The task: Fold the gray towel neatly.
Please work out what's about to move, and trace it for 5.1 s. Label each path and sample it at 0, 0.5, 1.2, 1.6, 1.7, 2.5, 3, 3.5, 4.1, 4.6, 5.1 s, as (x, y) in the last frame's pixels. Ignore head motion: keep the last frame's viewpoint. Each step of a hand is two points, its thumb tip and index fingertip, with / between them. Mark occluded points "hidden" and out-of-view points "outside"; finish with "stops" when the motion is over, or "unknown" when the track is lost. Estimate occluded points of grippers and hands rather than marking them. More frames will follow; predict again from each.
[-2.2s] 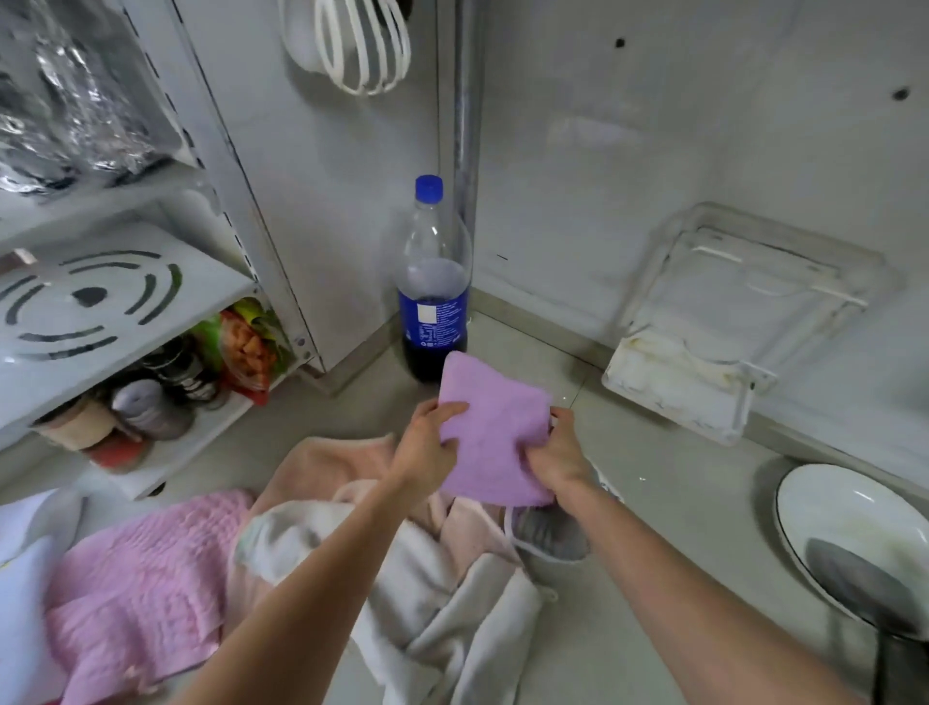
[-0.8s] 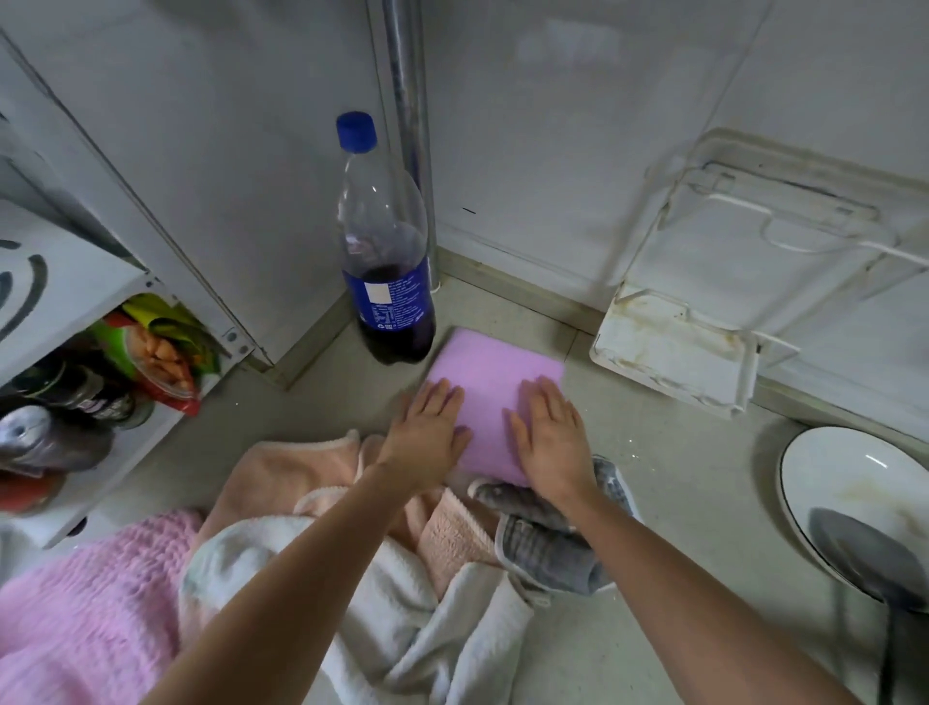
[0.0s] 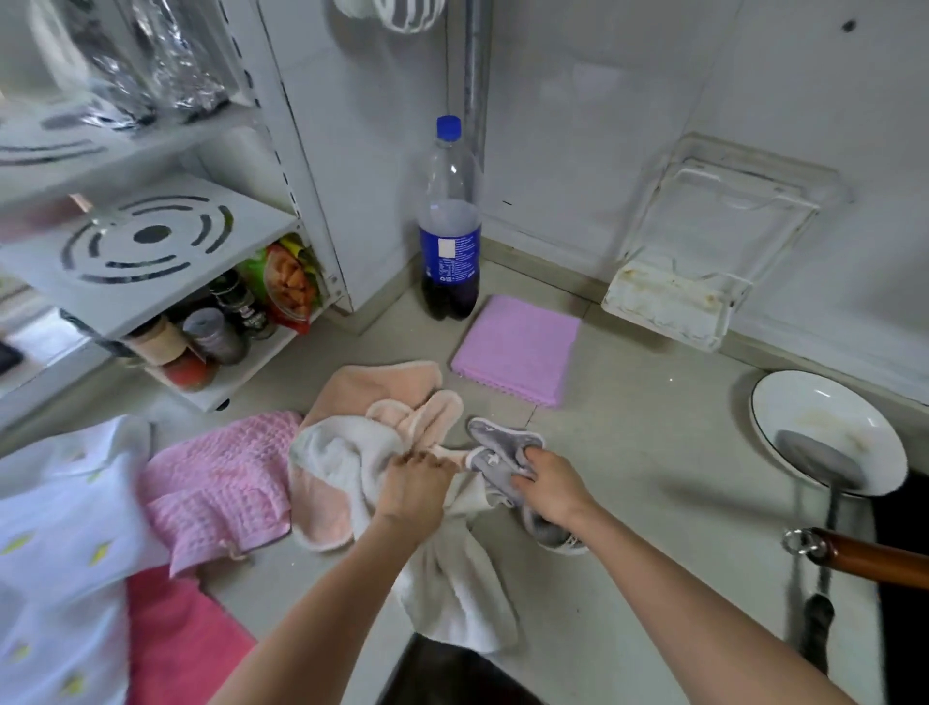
gray towel with stars: (515, 477) (363, 575) (365, 571) (391, 583) (407, 588) (432, 503) (467, 608) (472, 542) (469, 529) stops
peach-pink towel: (420, 423) (239, 454) (261, 458) stops
peach-pink towel: (363, 392) (321, 419) hidden hidden hidden (333, 423) stops
off-white towel: (414, 523) (245, 595) (240, 586) stops
left hand: (438, 486)/(447, 457) (294, 533)/(288, 481) (382, 454)/(395, 444) (387, 449)/(395, 438) (388, 457)/(386, 448) (367, 419)/(386, 407) (393, 621)/(369, 641) (387, 502)/(383, 518) (413, 506)/(389, 520) (404, 495)/(400, 505) (396, 497)/(397, 500)
right hand: (514, 471)/(519, 468) (401, 497)/(406, 500) (445, 450)/(439, 431) (441, 468)/(455, 469) (459, 466)/(482, 464) (557, 421)/(548, 430) (567, 618)/(568, 622) (523, 478)/(528, 494) (512, 482)/(525, 482) (527, 474)/(539, 474) (527, 482)/(534, 480)

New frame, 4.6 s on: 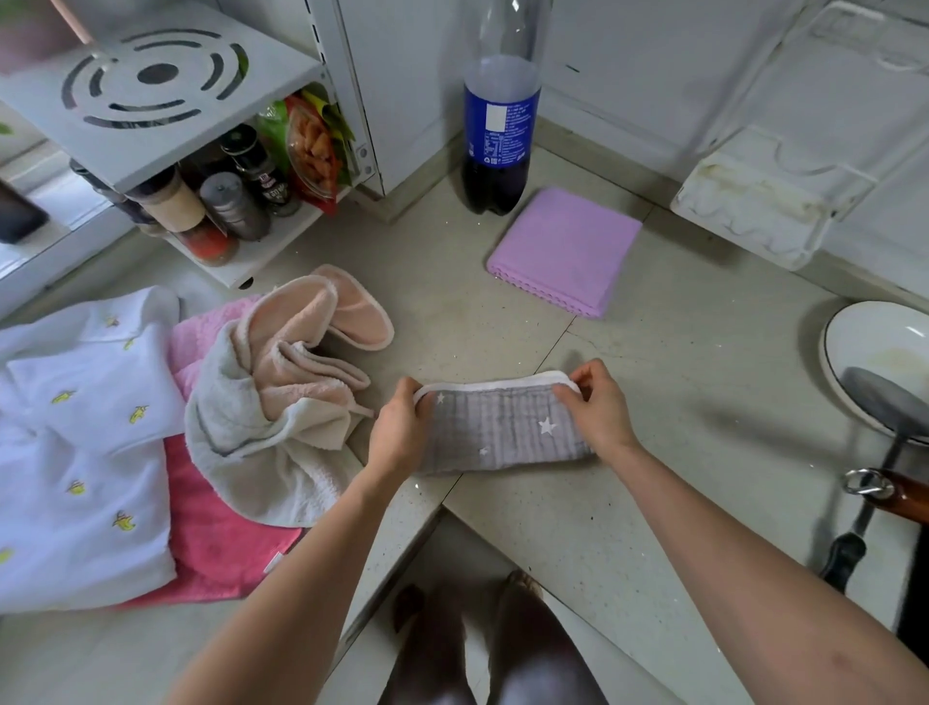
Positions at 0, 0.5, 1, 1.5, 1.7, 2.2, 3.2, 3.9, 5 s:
gray towel with stars: (498, 426) (501, 428) (488, 426) (483, 428) (473, 430) (483, 433) (480, 439) (485, 431) (494, 412)
left hand: (428, 392)/(424, 401) (421, 393)/(422, 396) (413, 393)/(408, 405) (407, 397)/(398, 410) (398, 400)/(390, 419) (413, 398)/(412, 427) (458, 420)/(468, 427) (439, 480)/(434, 453) (442, 445)/(462, 412)
right hand: (558, 384)/(571, 386) (556, 393)/(564, 392) (503, 414)/(505, 379) (502, 418)/(506, 377) (479, 422)/(489, 375) (549, 409)/(583, 394) (477, 423)/(489, 434) (494, 440)/(502, 424) (538, 394)/(523, 399)

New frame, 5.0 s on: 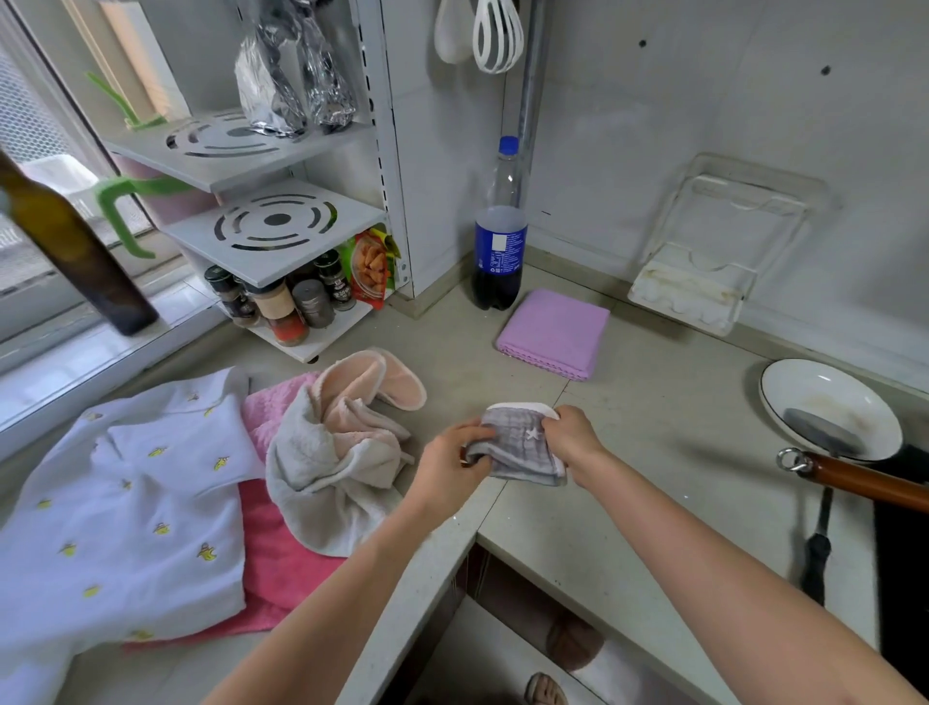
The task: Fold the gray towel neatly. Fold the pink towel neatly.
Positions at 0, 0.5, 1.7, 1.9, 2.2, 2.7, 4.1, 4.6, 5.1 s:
gray towel with stars: (517, 443) (512, 416) (610, 404) (607, 401) (625, 405) stops
peach-pink towel: (350, 394) (350, 394) (350, 394) (350, 394) (350, 394) (348, 399) (506, 390) (537, 342) (528, 473)
left hand: (484, 457)/(497, 432) (495, 422)/(510, 405) (603, 405)/(602, 371) (600, 406)/(598, 380) (530, 393)/(535, 382) (325, 428)/(309, 404) (443, 330)/(458, 334) (487, 344)/(491, 352) (469, 497)/(463, 484)
right hand: (550, 423)/(539, 428) (536, 379)/(532, 386) (624, 394)/(626, 394) (616, 394)/(625, 388) (568, 374)/(568, 370) (369, 401)/(374, 397) (553, 351)/(555, 361) (608, 343)/(605, 356) (586, 491)/(591, 489)

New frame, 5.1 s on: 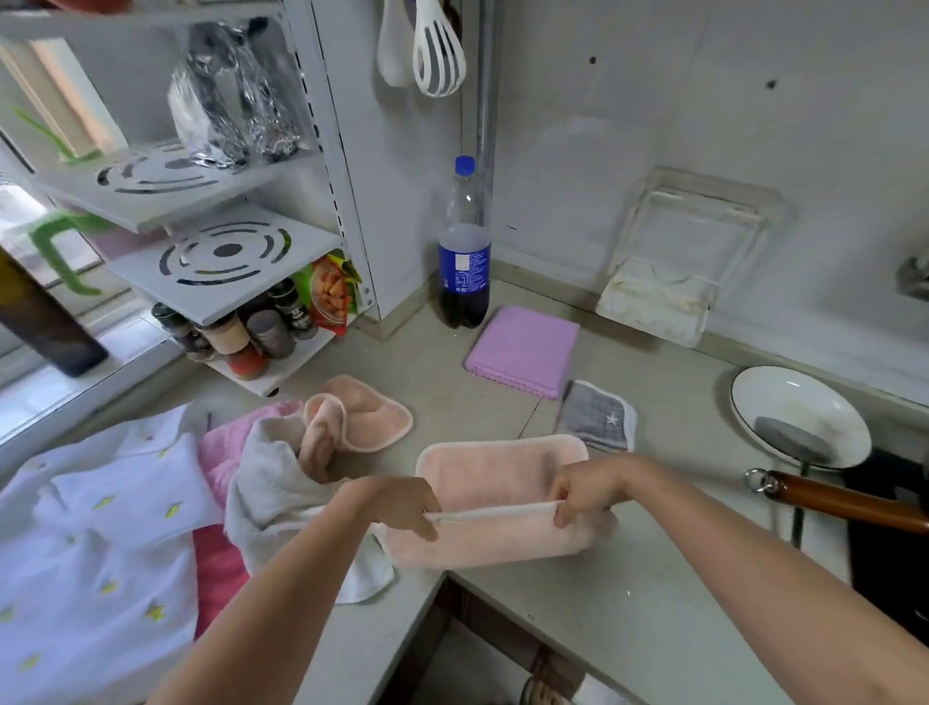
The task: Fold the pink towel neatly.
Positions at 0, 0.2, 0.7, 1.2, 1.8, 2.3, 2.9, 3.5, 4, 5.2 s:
peach-pink towel: (496, 503) (499, 497) (502, 488) (497, 504) (488, 491) (490, 491) (485, 489) (496, 487) (486, 490) (510, 489)
left hand: (435, 533)/(431, 517) (433, 480)/(425, 486) (447, 445)/(440, 442) (442, 451)/(439, 438) (502, 453)/(509, 440) (505, 437)/(493, 438) (510, 467)/(509, 452) (480, 452)/(479, 431) (412, 454)/(408, 457) (463, 443)/(453, 461)
right hand: (555, 520)/(560, 518) (553, 469)/(556, 476) (563, 442)/(549, 437) (547, 463)/(548, 458) (569, 484)/(572, 494) (575, 473)/(581, 471) (567, 455)/(574, 464) (535, 460)/(535, 440) (480, 482)/(487, 449) (565, 476)/(594, 466)

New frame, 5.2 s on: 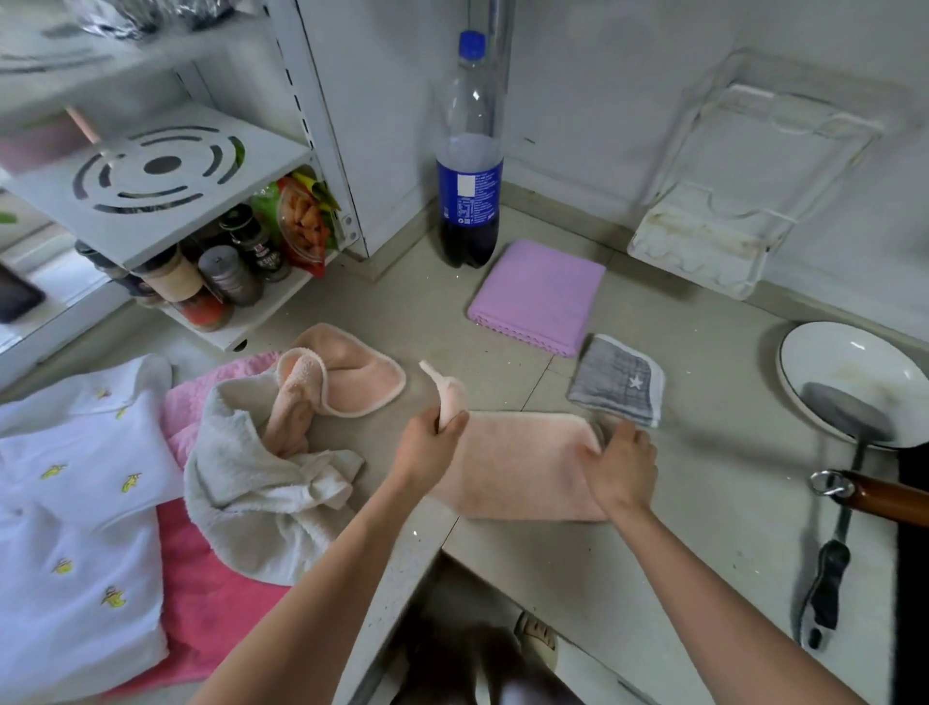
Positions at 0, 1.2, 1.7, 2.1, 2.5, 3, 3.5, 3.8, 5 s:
peach-pink towel: (515, 464) (572, 453) (572, 440) (532, 438) (480, 439) (474, 436) (475, 435) (475, 435) (478, 443)
left hand: (463, 413)/(450, 436) (499, 426)/(503, 397) (537, 409)/(533, 422) (503, 394)/(474, 407) (455, 407)/(429, 382) (441, 474)/(456, 442) (421, 465)/(448, 437) (420, 465)/(457, 435) (469, 438)/(462, 390)
right hand: (580, 449)/(613, 438) (587, 418)/(579, 406) (574, 373)/(571, 380) (568, 398)/(575, 406) (519, 416)/(526, 389) (488, 444)/(479, 407) (505, 461)/(484, 422) (532, 513)/(506, 459) (515, 441)/(549, 429)

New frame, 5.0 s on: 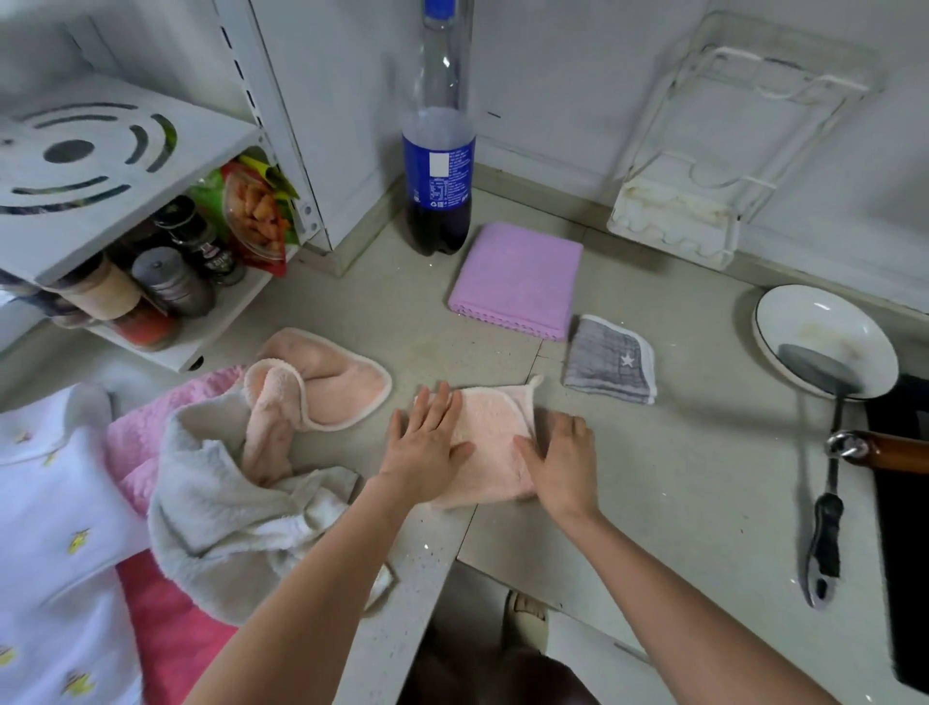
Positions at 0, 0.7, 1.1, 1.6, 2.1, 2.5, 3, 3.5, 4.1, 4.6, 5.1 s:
peach-pink towel: (483, 443) (584, 451) (615, 463) (604, 451) stops
peach-pink towel: (309, 385) (309, 385) (309, 385) (309, 385) (272, 396) (319, 384) (438, 309) (414, 274) (434, 423) (424, 405) (427, 403)
left hand: (470, 438)/(454, 388) (535, 431)/(519, 404) (566, 436)/(567, 416) (341, 401)/(350, 400) (217, 425)/(218, 412) (275, 358)/(290, 357) (357, 181)/(385, 215) (276, 167)/(302, 208) (348, 429)/(343, 455) (313, 400)/(327, 408) (322, 384)/(322, 387)
right hand: (518, 436)/(550, 418) (622, 425)/(627, 444) (655, 452)/(660, 465) (428, 400)/(429, 399) (262, 411)/(265, 391) (275, 333)/(277, 352) (478, 283)/(514, 288) (512, 186)/(520, 201) (518, 427)/(527, 427) (483, 333)/(484, 346) (467, 345)/(459, 327)

